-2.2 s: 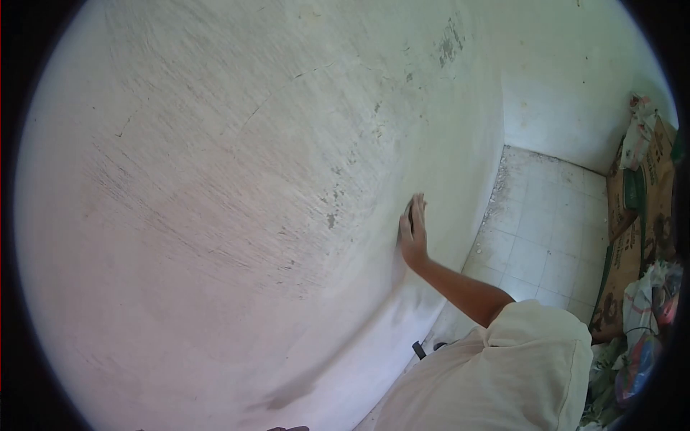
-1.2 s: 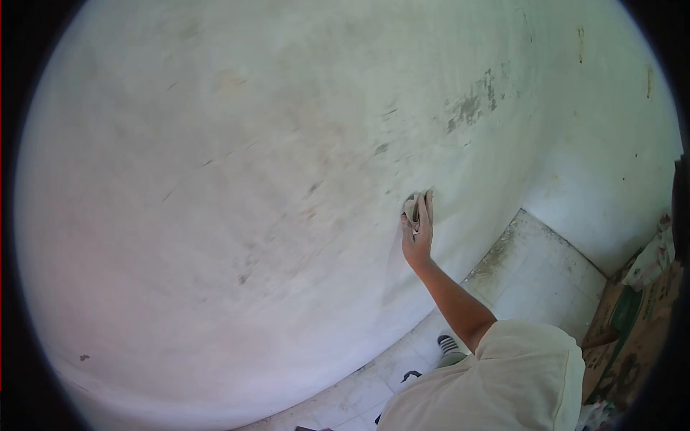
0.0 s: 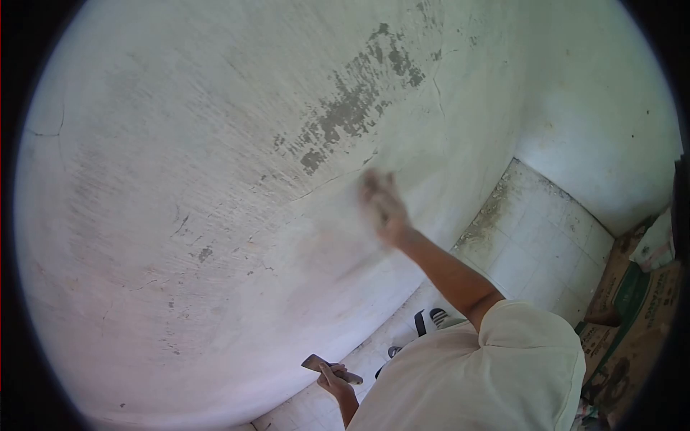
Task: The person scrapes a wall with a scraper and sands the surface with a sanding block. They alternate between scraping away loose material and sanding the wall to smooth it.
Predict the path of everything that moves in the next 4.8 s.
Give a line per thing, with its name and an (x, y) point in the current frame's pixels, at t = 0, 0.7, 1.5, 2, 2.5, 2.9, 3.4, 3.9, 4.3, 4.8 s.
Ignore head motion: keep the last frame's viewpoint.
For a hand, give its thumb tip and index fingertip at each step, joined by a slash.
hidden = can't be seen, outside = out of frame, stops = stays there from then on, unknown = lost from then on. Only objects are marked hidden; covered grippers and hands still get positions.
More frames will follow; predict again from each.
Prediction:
folded sandpaper: (372, 192) (290, 286) (181, 388) (184, 405) hidden hidden hidden hidden hidden (113, 417)
metal scraper: (326, 367) (314, 398) outside outside outside (252, 429) (236, 419) (222, 428) (222, 424) (220, 420)
left hand: (318, 366)/(343, 370) (308, 394)/(330, 394) outside outside outside (249, 427)/(261, 425) (232, 418)/(244, 421) (219, 426)/(229, 430) (219, 422)/(229, 426) (217, 418)/(228, 423)
right hand: (375, 201)/(371, 183) (288, 284)/(274, 273) (190, 388)/(179, 389) (188, 402)/(181, 403) unknown

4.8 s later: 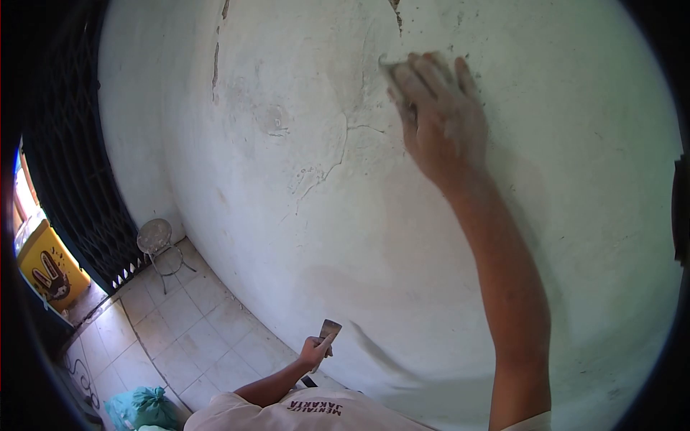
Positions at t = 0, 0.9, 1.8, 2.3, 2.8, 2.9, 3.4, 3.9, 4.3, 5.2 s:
folded sandpaper: (403, 78) (448, 326) (567, 331) (497, 346) (529, 365) (538, 370) (579, 386) (586, 399) (582, 403) (550, 402)
metal scraper: (327, 338) (291, 346) (304, 346) (318, 347) (339, 364) (348, 369) (383, 383) (394, 398) (403, 397) (414, 398)
left hand: (332, 336)/(329, 354) (296, 340)/(297, 360) (308, 340)/(305, 360) (324, 343)/(319, 362) (347, 366)/(336, 377) (356, 372)/(344, 382) (391, 389)/(379, 397) (409, 397)/(398, 403) (416, 401)/(405, 405) (419, 405)/(410, 407)
right hand: (398, 93)/(401, 77) (448, 327)/(447, 314) (562, 319)/(578, 305) (483, 342)/(504, 332) (514, 360)/(533, 353) (528, 365)/(544, 358) (575, 387)/(584, 379) (583, 400)/(591, 397) (579, 403)/(587, 401) (544, 399)/(558, 396)

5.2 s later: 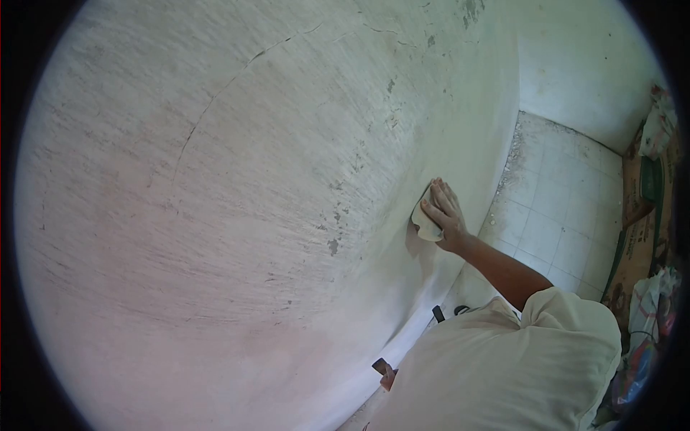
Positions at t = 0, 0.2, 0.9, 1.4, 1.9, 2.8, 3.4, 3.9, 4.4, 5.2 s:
folded sandpaper: (427, 217) (429, 218) (440, 139) (59, 79) hidden hidden hidden outside outside (327, 430)
metal scraper: (384, 370) (383, 376) hidden hidden hidden (377, 429) (384, 429) outside outside outside
left hand: (395, 364)/(397, 369) (394, 367)/(396, 371) (366, 347)/(367, 349) (324, 377)/(326, 375) (312, 409)/(313, 407) (388, 425)/(381, 424) (385, 427)/(393, 425) outside/(381, 430) outside outside/(332, 427)
right hand: (419, 227)/(419, 202) (421, 222)/(420, 201) (444, 148)/(438, 123) unknown

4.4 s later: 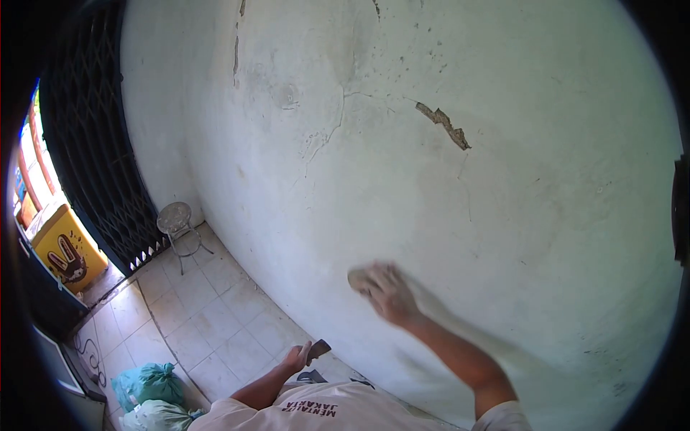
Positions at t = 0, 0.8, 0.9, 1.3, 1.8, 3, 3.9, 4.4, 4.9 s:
folded sandpaper: (364, 280) (381, 338) (380, 332) (394, 326) (418, 324) (421, 277) (405, 254) (409, 257) (412, 270)
metal scraper: (313, 352) (366, 360) (371, 356) (407, 358) (476, 352) (544, 366) (543, 363) stops
left hand: (311, 343)/(315, 357) (381, 337)/(384, 342) (382, 331)/(385, 334) (399, 328)/(401, 328) (418, 326)/(416, 316) (429, 287)/(419, 271) (416, 266)/(404, 251) (421, 270)/(409, 253) (422, 279)/(411, 262)
right hand: (368, 292)/(365, 280) (400, 352)/(403, 347) (391, 358)/(396, 349) (401, 360)/(404, 350) (476, 354)/(472, 354) (545, 359)/(540, 363) (544, 358)/(539, 361) (546, 356)/(536, 361) (549, 355)/(541, 359)

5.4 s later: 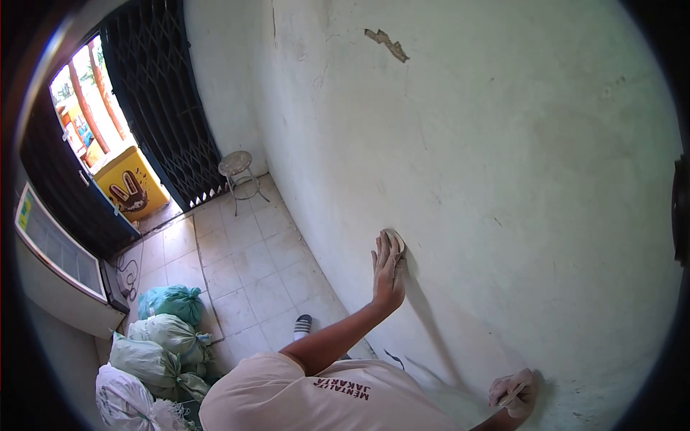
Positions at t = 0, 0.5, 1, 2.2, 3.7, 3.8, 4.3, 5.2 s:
folded sandpaper: (395, 244) (330, 152) (305, 132) (299, 139) (301, 138) (310, 151) (347, 214) (387, 187)
metal scraper: (513, 393) (493, 344) (455, 297) (457, 299) (465, 296) (465, 297) (479, 308) (514, 386)
left hand: (399, 257)/(393, 233) (336, 164)/(328, 146) (307, 136)/(299, 128) (315, 152)/(309, 141) (305, 140)/(302, 134) (316, 153)/(313, 147) (355, 220)/(348, 206) (402, 200)/(382, 172)
right hand: (507, 402)/(510, 386) (491, 344)/(493, 336) (482, 281)/(474, 284) (492, 287)/(479, 289) (483, 286)/(474, 297) (480, 288)/(476, 299) (474, 307)/(470, 314) (510, 401)/(502, 398)

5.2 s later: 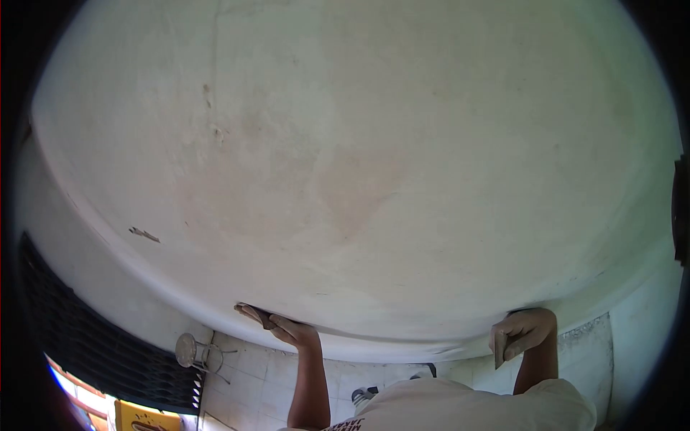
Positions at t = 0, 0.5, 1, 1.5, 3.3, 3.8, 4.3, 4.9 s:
folded sandpaper: (257, 315) (251, 312) (249, 310) (223, 299) hidden (159, 272) (278, 333) (254, 323)
metal scraper: (500, 345) (497, 349) (478, 357) (487, 348) hidden hidden hidden (347, 365)
left hand: (272, 315)/(245, 306) (270, 314)/(244, 303) (268, 314)/(243, 302) (243, 308)/(214, 294) unknown
right hand: (508, 358)/(499, 361) (500, 360)/(489, 356) (488, 361)/(462, 347) (495, 356)/(483, 353) unknown

